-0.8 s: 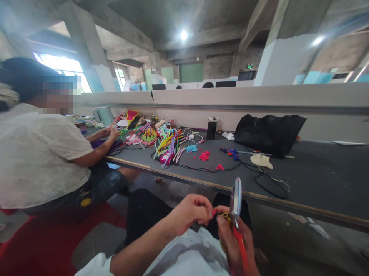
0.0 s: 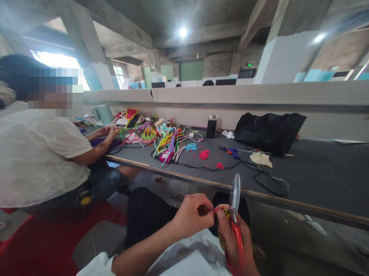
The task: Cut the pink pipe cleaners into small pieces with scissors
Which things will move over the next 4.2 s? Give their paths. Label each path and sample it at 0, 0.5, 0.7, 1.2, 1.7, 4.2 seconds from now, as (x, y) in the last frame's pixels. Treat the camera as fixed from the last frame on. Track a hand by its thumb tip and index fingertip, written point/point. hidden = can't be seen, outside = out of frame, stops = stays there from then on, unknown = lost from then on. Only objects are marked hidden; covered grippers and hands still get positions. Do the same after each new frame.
red-handled scissors: (234, 217) (218, 222) (218, 222) (219, 222) (219, 223) (226, 216)
short pink pipe cleaner: (215, 210) (210, 190) (210, 190) (211, 189) (213, 190) (212, 165)
left hand: (211, 214)/(212, 216) (211, 195)/(208, 198) (212, 196)/(209, 198) (213, 196)/(210, 198) (214, 196)/(212, 197) (214, 166)/(213, 171)
right hand: (219, 213)/(216, 212) (205, 222)/(207, 219) (206, 222)/(208, 220) (208, 220)/(207, 224) (207, 220)/(207, 224) (216, 212)/(216, 213)

